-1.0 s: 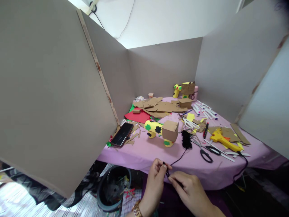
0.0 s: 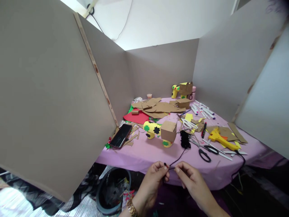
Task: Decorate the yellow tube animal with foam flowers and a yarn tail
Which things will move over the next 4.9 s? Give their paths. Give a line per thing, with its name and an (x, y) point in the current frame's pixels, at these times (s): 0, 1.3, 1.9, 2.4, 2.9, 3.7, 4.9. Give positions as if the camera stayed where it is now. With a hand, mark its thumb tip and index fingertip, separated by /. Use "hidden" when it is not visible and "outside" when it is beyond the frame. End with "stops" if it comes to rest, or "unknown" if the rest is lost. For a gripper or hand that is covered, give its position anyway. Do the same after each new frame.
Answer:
black yarn strand: (170, 168) (171, 167) (175, 173) (171, 174) (171, 174) (171, 169) (172, 173)
left hand: (169, 166)/(167, 170) (177, 173)/(176, 181) (178, 178)/(178, 179) (161, 164)/(164, 157) (169, 163)/(176, 175) (171, 168)/(168, 175) (170, 172)/(169, 180)
right hand: (175, 167)/(176, 175) (174, 169)/(173, 177) (177, 166)/(179, 174) (172, 166)/(174, 174) (173, 168)/(174, 177) (175, 172)/(172, 168) (173, 173)/(176, 182)

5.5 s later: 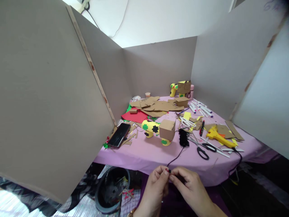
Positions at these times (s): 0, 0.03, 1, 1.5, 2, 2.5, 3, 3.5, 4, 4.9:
black yarn strand: (169, 171) (169, 171) (173, 172) (168, 168) (169, 167) (168, 166) (168, 164) (167, 166) (171, 173) (166, 167)
left hand: (169, 169)/(167, 175) (169, 169)/(167, 175) (174, 173)/(172, 179) (169, 169)/(167, 173) (170, 169)/(168, 175) (167, 167)/(165, 172) (167, 168)/(164, 173) (167, 166)/(165, 172) (171, 178)/(177, 187) (167, 168)/(165, 172)
right hand: (170, 175)/(170, 180) (170, 175)/(170, 178) (173, 168)/(173, 174) (169, 177)/(171, 185) (168, 178)/(173, 186) (175, 174)/(178, 181) (185, 156)/(181, 145) (172, 172)/(168, 173) (165, 166)/(171, 172) (166, 170)/(167, 174)

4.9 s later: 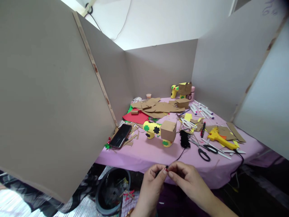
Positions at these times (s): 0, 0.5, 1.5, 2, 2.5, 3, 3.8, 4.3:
black yarn strand: (167, 168) (170, 169) (166, 168) (167, 170) (169, 169) (170, 175) (164, 168) (166, 169)
left hand: (168, 168)/(167, 172) (172, 173)/(171, 178) (165, 169)/(166, 172) (165, 175)/(172, 175) (169, 178)/(173, 184) (168, 175)/(171, 175) (165, 167)/(163, 169) (164, 169)/(163, 169)
right hand: (168, 171)/(168, 174) (172, 167)/(173, 176) (174, 176)/(166, 175) (174, 174)/(167, 176) (168, 167)/(172, 172) (167, 168)/(168, 172) (166, 171)/(166, 179) (170, 171)/(166, 170)

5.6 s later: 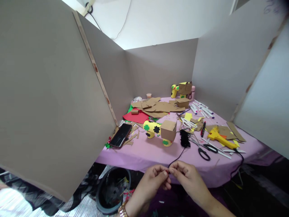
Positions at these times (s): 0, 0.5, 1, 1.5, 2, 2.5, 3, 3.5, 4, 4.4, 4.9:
left hand: (171, 174)/(171, 176) (167, 170)/(167, 172) (167, 167)/(166, 171) (171, 172)/(170, 178) (172, 174)/(169, 180) (166, 169)/(165, 175) (167, 170)/(166, 176) (172, 174)/(171, 181) (172, 175)/(170, 181) (165, 169)/(165, 173) (169, 175)/(172, 179)
right hand: (168, 168)/(170, 175) (170, 172)/(169, 179) (170, 175)/(168, 184) (171, 170)/(169, 176) (170, 169)/(172, 178) (170, 174)/(169, 177) (172, 177)/(169, 183) (173, 172)/(172, 179) (172, 171)/(171, 178) (171, 176)/(169, 182) (168, 177)/(168, 183)

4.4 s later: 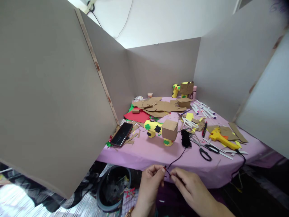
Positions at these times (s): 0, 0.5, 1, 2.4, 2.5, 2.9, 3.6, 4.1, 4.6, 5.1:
left hand: (166, 168)/(166, 173) (170, 175)/(173, 179) (170, 179)/(172, 184) (166, 168)/(166, 171) (167, 169)/(166, 172) (168, 171)/(167, 171) (170, 171)/(170, 171) (168, 169)/(166, 169) (167, 167)/(165, 171) (170, 171)/(167, 165)
right hand: (172, 176)/(170, 181) (169, 176)/(169, 183) (168, 174)/(175, 177) (168, 172)/(166, 177) (167, 171)/(167, 178) (168, 169)/(169, 174) stops

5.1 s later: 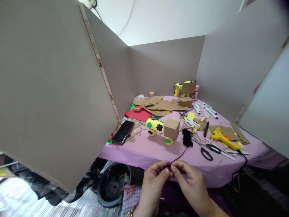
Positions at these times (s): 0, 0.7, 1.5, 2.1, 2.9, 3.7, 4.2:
left hand: (172, 169)/(169, 163) (169, 170)/(166, 160) (171, 173)/(173, 166) (171, 169)/(168, 169) (167, 167)/(161, 163) (167, 167)/(162, 163) (166, 168)/(158, 168)
right hand: (172, 167)/(170, 172) (171, 170)/(170, 171) (171, 164)/(172, 169) (172, 175)/(167, 175) (172, 178)/(171, 184) (168, 173)/(170, 184) (170, 177)/(177, 190)

